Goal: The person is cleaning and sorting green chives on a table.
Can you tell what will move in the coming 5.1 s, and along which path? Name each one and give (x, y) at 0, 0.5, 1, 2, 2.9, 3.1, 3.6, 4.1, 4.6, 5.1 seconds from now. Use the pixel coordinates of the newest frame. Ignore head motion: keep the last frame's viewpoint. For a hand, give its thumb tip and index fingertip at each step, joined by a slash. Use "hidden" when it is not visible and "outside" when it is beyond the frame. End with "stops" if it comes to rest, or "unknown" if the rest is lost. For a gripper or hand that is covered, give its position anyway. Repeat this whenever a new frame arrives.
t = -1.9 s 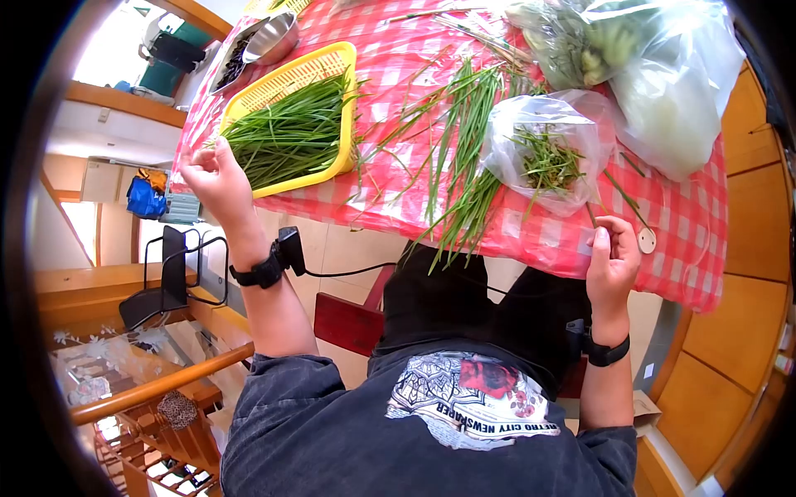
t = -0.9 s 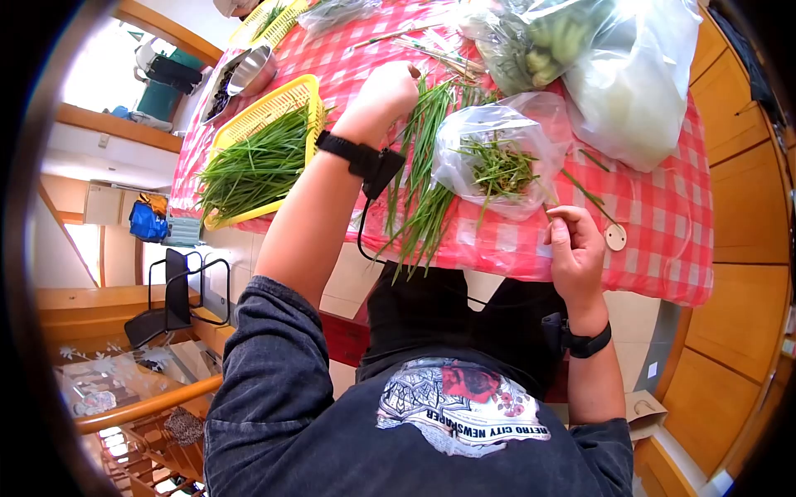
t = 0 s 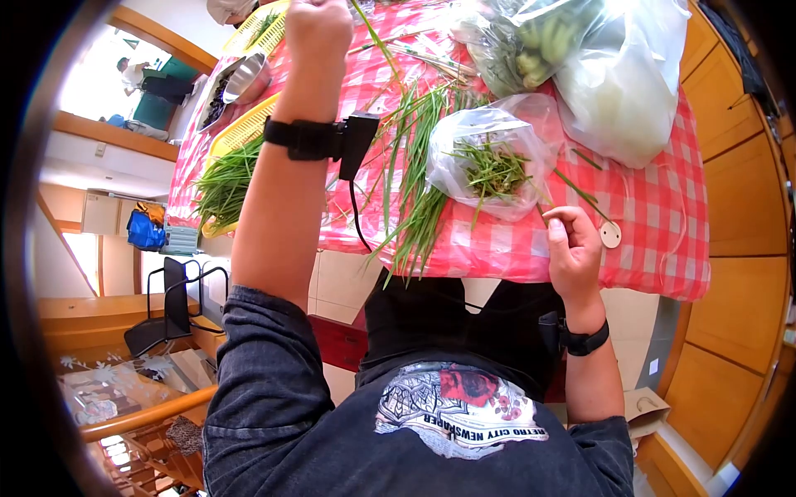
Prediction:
thin forked chive stalk: (393, 67) (363, 146) (403, 169) (440, 188) (451, 182) (443, 176) (444, 155) (429, 155) (433, 171) (447, 168)
left hand: outside (489, 160)/(495, 148) (495, 224)/(494, 212) (465, 218)/(462, 205) (386, 214)/(379, 214) (355, 215)/(346, 214) (421, 250)/(433, 244) (379, 207)/(382, 189) (379, 221)/(374, 201) (370, 211)/(367, 201)
right hand: (554, 218)/(549, 214) (555, 216)/(552, 240) (506, 227)/(516, 202) (524, 216)/(520, 217) (539, 211)/(530, 211) stops

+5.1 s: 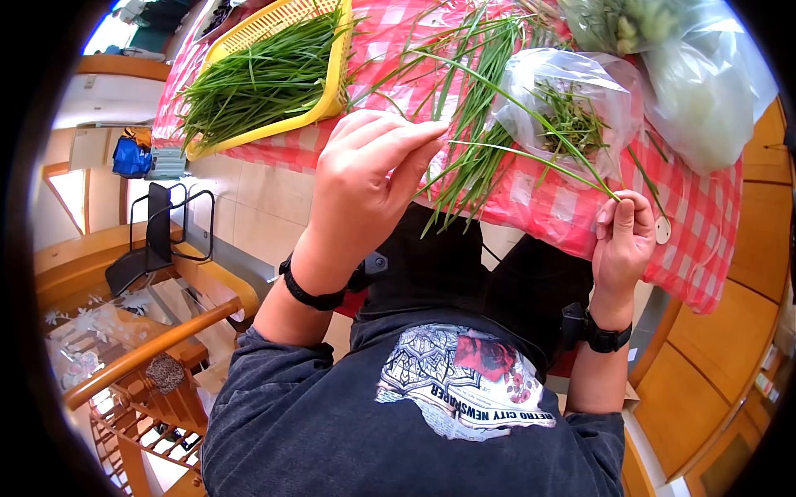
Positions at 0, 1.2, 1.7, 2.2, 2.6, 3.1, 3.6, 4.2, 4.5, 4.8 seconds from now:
thin forked chive stalk: (525, 109) (584, 110) (581, 89) (484, 113) (439, 128) (436, 128) (571, 183) (536, 175) (238, 189) hidden
left hand: (438, 142)/(437, 127) (486, 149)/(493, 139) (569, 164)/(577, 98) (458, 89)/(498, 77) (323, 98)/(369, 82) (282, 106)/(334, 80) (562, 237)/(620, 182) (533, 178)/(537, 163) (104, 109)/(131, 58) (175, 102)/(188, 95)
right hand: (627, 199)/(617, 191) (648, 204)/(633, 194) (649, 199)/(636, 189) (618, 198)/(612, 192) (619, 198)/(611, 192) (622, 198)/(613, 192) (617, 199)/(610, 193) (627, 200)/(611, 198) stops

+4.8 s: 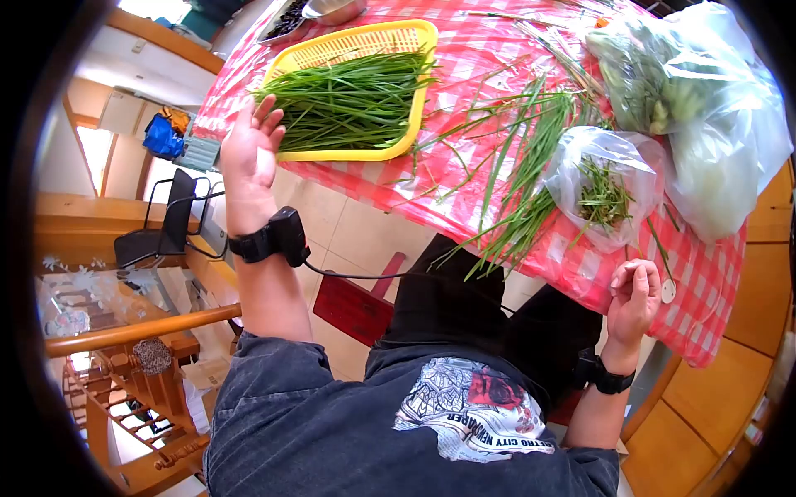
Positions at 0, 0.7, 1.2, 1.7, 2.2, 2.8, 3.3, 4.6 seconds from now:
broad-leaved chive stalk: hidden hidden hidden (524, 100) (544, 69) (559, 119) (572, 199) (535, 192)
left hand: (248, 99)/(260, 96) (542, 104)/(543, 87) (533, 70)/(524, 66) (544, 63)/(529, 60) outside (658, 210)/(663, 196) (630, 234)/(637, 220) (601, 229)/(596, 216)
right hand: (641, 264)/(630, 264) (649, 266)/(641, 267) (640, 271)/(632, 266) (639, 271)/(630, 266) (638, 271)/(630, 266) (640, 285)/(653, 267) (630, 241)/(624, 235) (609, 235)/(607, 229)

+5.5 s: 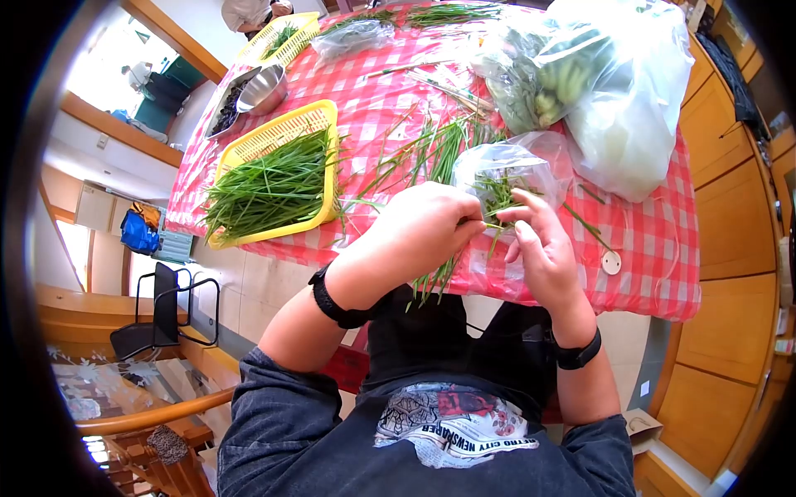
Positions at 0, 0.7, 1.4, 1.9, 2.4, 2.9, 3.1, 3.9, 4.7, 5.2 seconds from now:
broad-leaved chive stalk: (417, 214) (419, 221) (415, 219) (400, 199) (444, 216) (450, 235) (448, 236) (427, 237) (433, 239) (427, 220)
left hand: (481, 226)/(469, 220) (492, 235)/(480, 227) (491, 236)/(479, 227) (457, 207)/(447, 204) (486, 213)/(487, 215) (493, 235)/(490, 240) (486, 245)/(482, 250) (473, 238)/(464, 237) (491, 240)/(480, 236) (473, 220)/(466, 218)
right hand: (520, 220)/(518, 199) (503, 237)/(507, 229) (502, 236)/(503, 230) (550, 213)/(545, 226) (526, 224)/(520, 213) (511, 236)/(517, 218) (510, 245)/(515, 233) (520, 242)/(523, 237) (508, 244)/(511, 235) (539, 225)/(540, 241)

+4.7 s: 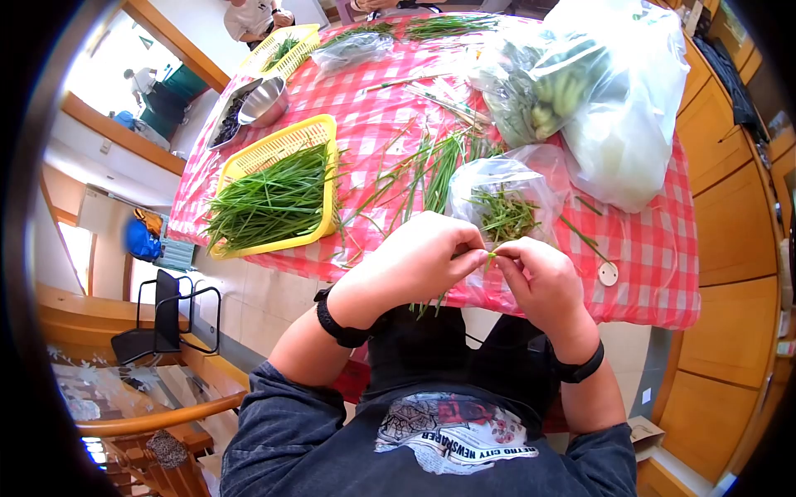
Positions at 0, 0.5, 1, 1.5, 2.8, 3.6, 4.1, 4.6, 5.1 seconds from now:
broad-leaved chive stalk: (429, 255) (423, 236) (442, 241) (431, 230) (425, 233) (424, 234) (417, 254) (417, 267) (432, 260)
left hand: (485, 255)/(475, 251) (468, 236)/(461, 233) (483, 248)/(482, 240) (468, 237)/(466, 230) (477, 245)/(476, 239) (477, 248)/(476, 237) (468, 256)/(464, 250) (464, 263)/(461, 257) (461, 253)/(457, 247)
right hand: (502, 259)/(506, 250) (533, 240)/(534, 255) (506, 247)/(504, 242) (529, 239)/(521, 236) (502, 248)/(498, 245) (503, 250)/(501, 248) (515, 242)/(513, 246) (485, 259)/(485, 256) (505, 245)/(502, 247)

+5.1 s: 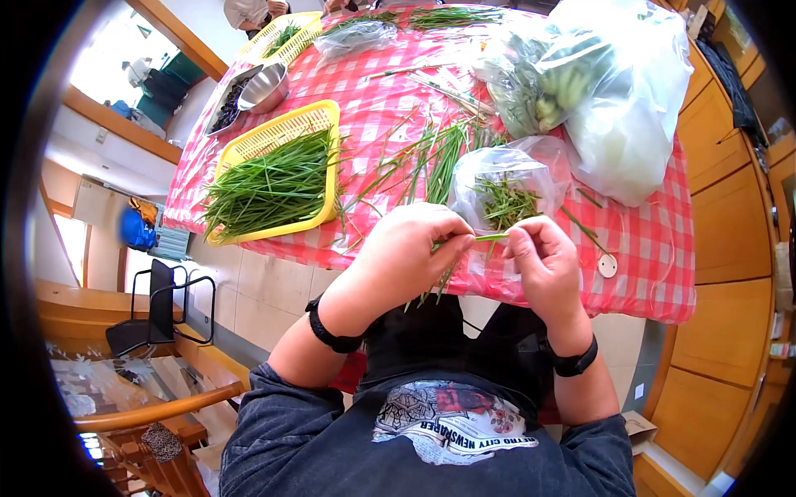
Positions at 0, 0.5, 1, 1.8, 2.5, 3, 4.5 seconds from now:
broad-leaved chive stalk: (438, 245) (448, 238) (445, 242) (463, 214) (488, 209) (473, 219) (490, 229)
left hand: (467, 238)/(463, 232) (480, 238)/(481, 225) (486, 240)/(481, 234) (428, 213)/(429, 211) (367, 196)/(380, 189) (391, 207)/(426, 239) (406, 245)/(408, 245)
right hand: (511, 232)/(508, 234) (520, 223)/(517, 226) (511, 231)/(510, 229) (562, 206)/(555, 207) (583, 204)/(569, 205) (583, 212)/(568, 213) (596, 219)/(585, 220)

